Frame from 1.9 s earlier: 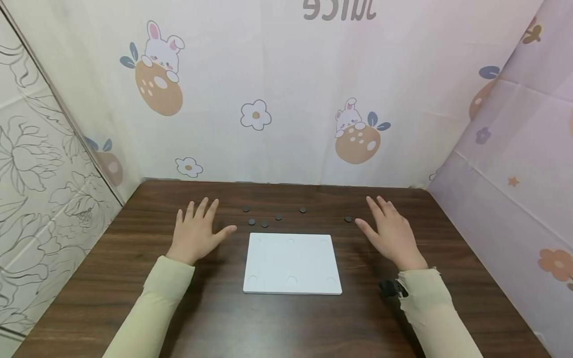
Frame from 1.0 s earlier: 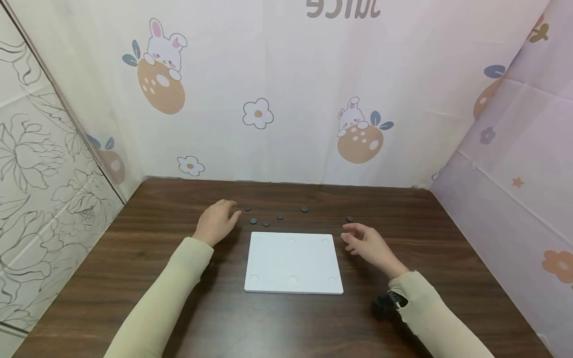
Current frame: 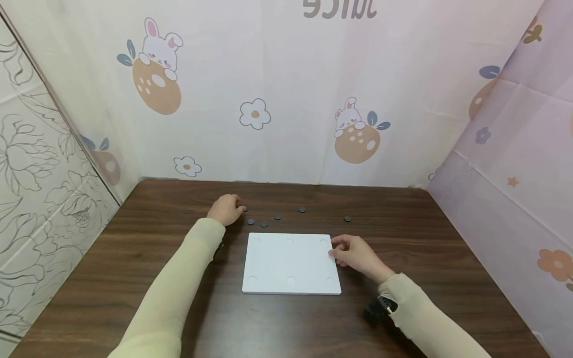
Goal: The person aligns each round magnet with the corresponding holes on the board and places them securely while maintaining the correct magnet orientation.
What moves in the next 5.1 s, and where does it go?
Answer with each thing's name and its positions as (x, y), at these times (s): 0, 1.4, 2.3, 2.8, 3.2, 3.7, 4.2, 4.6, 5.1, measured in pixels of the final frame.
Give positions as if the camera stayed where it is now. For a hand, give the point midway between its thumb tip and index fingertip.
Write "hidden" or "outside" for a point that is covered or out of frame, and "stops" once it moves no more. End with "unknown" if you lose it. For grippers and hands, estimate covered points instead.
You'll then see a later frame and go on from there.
round dark gray magnet: (244, 209) (244, 209) (244, 209) (244, 212) (244, 217) (248, 227) (254, 236) (256, 239) (256, 240)
left hand: (249, 204) (253, 209) (251, 213) (251, 215) (252, 220) (256, 230) (262, 238) (264, 242) (264, 243)

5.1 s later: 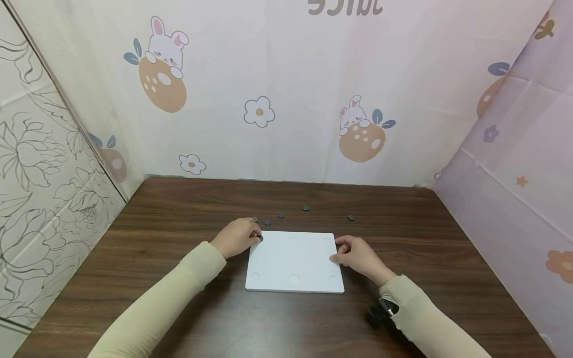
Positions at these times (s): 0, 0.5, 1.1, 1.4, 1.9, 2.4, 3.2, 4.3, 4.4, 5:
left hand: (268, 241) (268, 241) (268, 241) (268, 240) (265, 227) (263, 218) (261, 219) stops

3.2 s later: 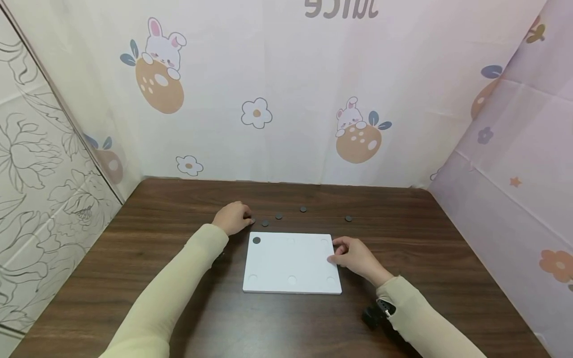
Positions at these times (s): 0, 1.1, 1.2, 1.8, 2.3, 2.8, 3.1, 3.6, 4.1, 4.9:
round dark gray magnet: (252, 220) (251, 220) (251, 220) (250, 221) (251, 227) (255, 235) (255, 241) (254, 254) (253, 267) (253, 276)
left hand: (259, 220) (259, 221) (259, 222) (257, 224) (259, 229) (261, 237) (261, 244) (261, 257) (260, 270) (259, 281)

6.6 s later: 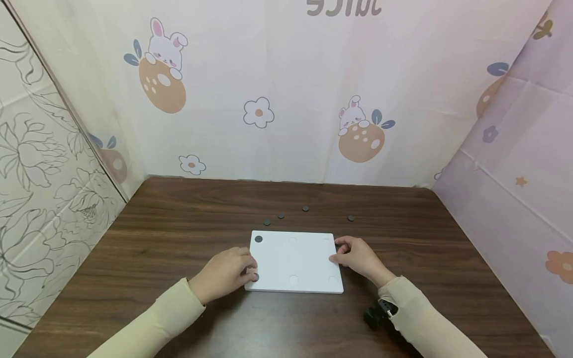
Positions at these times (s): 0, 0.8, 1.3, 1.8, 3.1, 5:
round dark gray magnet: (267, 223) (267, 223) (267, 223) (267, 223) (266, 221) (291, 231)
left hand: (263, 277) (270, 245) (276, 227) (281, 216) (274, 224) (297, 233)

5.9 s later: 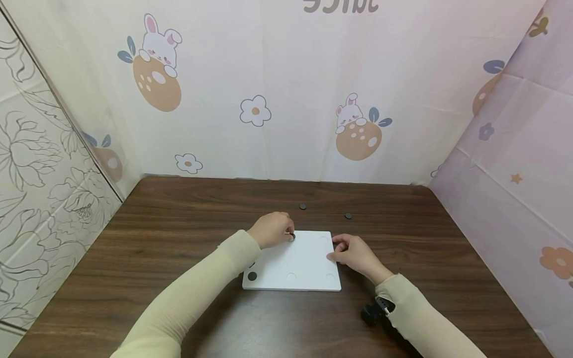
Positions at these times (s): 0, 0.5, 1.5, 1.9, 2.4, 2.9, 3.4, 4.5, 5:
left hand: (300, 239) (299, 241) (299, 241) (299, 241) (298, 236) (295, 224) (290, 215) stops

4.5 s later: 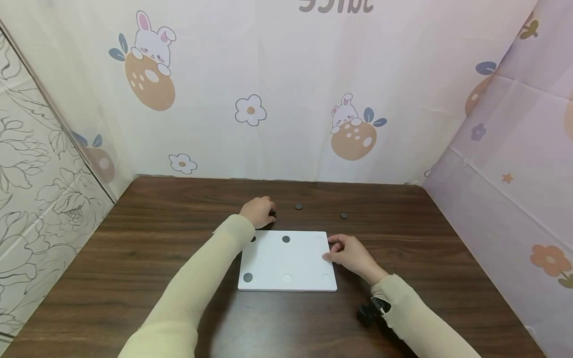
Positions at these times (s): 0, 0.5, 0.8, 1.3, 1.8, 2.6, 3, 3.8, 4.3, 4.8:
round dark gray magnet: (273, 214) (273, 214) (273, 214) (272, 216) (274, 220) (281, 230) (283, 237) (287, 251) (288, 259) (288, 268)
left hand: (282, 218) (282, 218) (282, 218) (281, 220) (282, 224) (288, 234) (290, 240) (295, 254) (295, 261) (295, 271)

